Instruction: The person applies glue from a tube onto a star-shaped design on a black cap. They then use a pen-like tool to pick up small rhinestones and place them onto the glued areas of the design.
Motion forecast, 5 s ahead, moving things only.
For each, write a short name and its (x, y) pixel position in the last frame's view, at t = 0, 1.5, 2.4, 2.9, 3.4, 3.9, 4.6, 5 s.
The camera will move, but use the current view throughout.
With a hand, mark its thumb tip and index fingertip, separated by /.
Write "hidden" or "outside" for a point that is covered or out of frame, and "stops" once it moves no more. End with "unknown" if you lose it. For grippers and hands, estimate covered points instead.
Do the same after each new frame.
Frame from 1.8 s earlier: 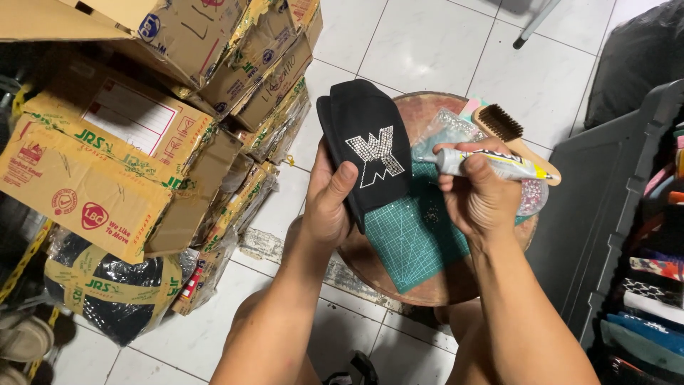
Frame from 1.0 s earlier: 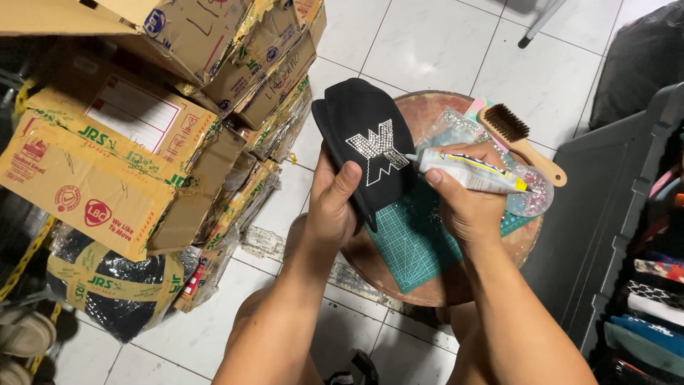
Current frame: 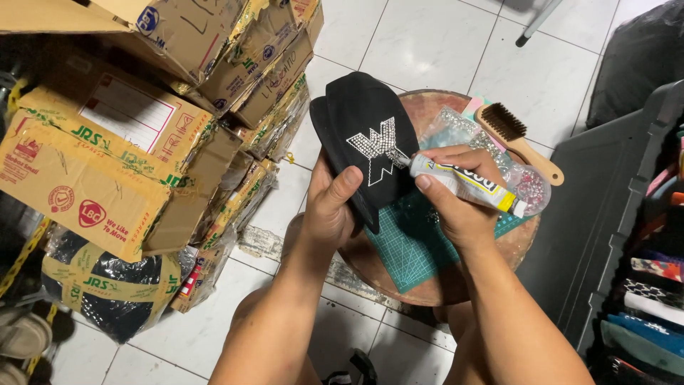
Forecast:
white and yellow glue tube: (462, 183) (457, 188) (450, 192) (446, 191) stops
right hand: (415, 180)/(442, 166) (409, 184)/(434, 171) (406, 179)/(423, 172) (404, 176)/(422, 171) stops

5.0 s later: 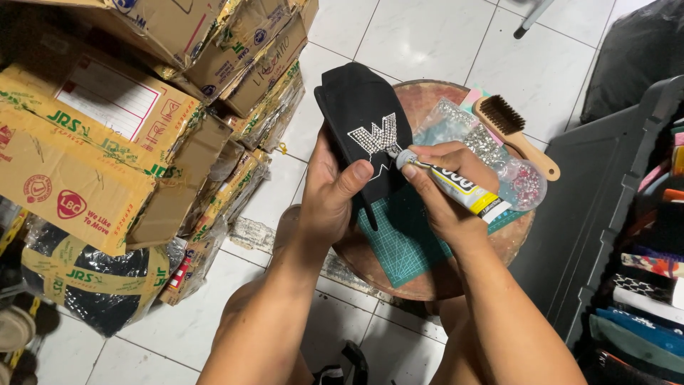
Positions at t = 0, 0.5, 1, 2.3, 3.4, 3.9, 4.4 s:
left hand: (371, 166)/(353, 110) (369, 168)/(353, 112) (368, 167)/(352, 108) (371, 167)/(351, 109) (367, 164)/(349, 108) (365, 161)/(348, 108) (359, 157)/(344, 109)
right hand: (402, 165)/(422, 166) (403, 165)/(422, 165) (402, 166)/(422, 166) (398, 167)/(418, 167) (393, 172)/(414, 174) stops

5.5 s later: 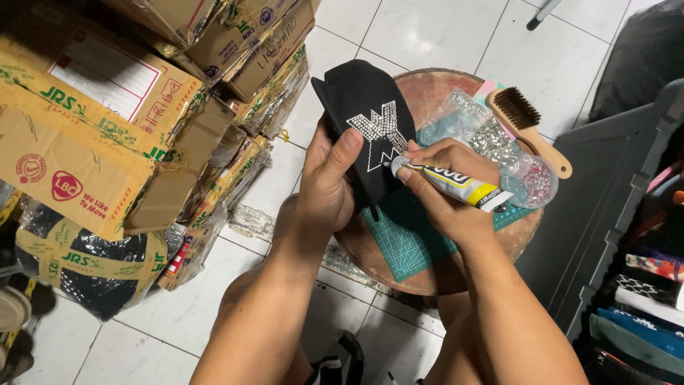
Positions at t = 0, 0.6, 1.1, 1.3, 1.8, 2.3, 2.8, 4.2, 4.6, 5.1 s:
white and yellow glue tube: (448, 182) (447, 183) (447, 181) (449, 181) (450, 178) (453, 175) (454, 172) (457, 169) stops
left hand: (357, 135)/(356, 100) (350, 133)/(356, 103) (349, 131)/(357, 105) (352, 131)/(358, 106) (355, 134)/(359, 105) (355, 136)/(358, 105) (360, 135)/(361, 102) (368, 143)/(363, 101) (370, 144)/(362, 101) (373, 148)/(363, 102)
right hand: (397, 166)/(420, 177) (397, 167)/(416, 175) (398, 168)/(419, 175) (398, 167)/(420, 175) (399, 164)/(421, 175) (403, 161)/(426, 170) (402, 157)/(425, 169) (406, 152)/(429, 164) stops

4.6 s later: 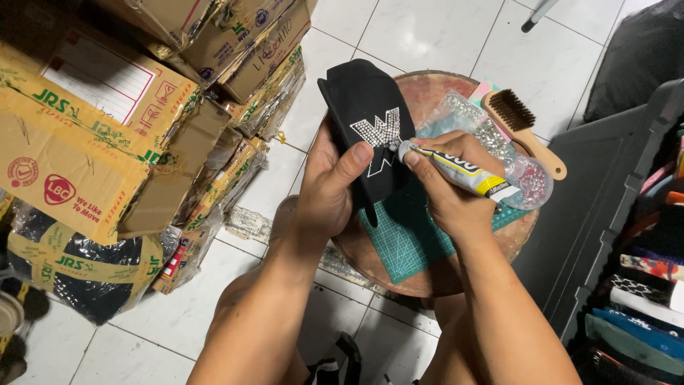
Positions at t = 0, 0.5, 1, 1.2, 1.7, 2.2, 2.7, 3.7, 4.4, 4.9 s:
white and yellow glue tube: (455, 170) (457, 170) (456, 170) (455, 172) (452, 174) (457, 171) (453, 175) (446, 179) stops
right hand: (404, 154)/(427, 166) (408, 154)/(431, 166) (407, 156)/(429, 166) (405, 158)/(428, 168) (399, 160)/(422, 170) (408, 156)/(431, 167) (402, 161)/(425, 173) (396, 166)/(420, 177) stops

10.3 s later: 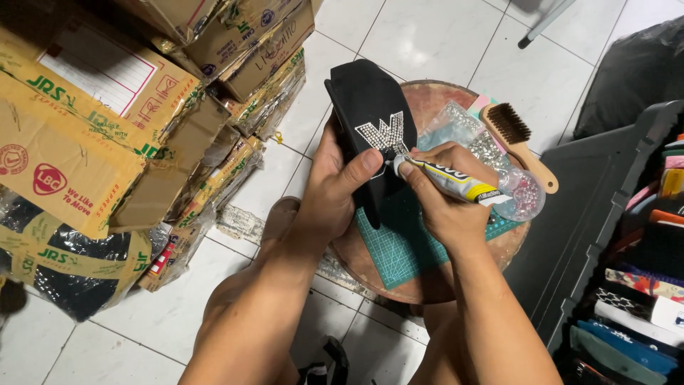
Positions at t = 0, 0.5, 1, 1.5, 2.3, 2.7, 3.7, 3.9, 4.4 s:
white and yellow glue tube: (449, 181) (452, 176) (454, 175) (457, 171) (458, 170) (458, 171) (448, 176) stops
left hand: (376, 156)/(366, 107) (380, 158)/(367, 105) (385, 160)/(368, 105) stops
right hand: (403, 163)/(424, 178) (406, 159)/(427, 177) (409, 158)/(429, 173) (413, 154)/(437, 175) (413, 154)/(440, 175) (413, 155)/(440, 174) (404, 162)/(424, 175) stops

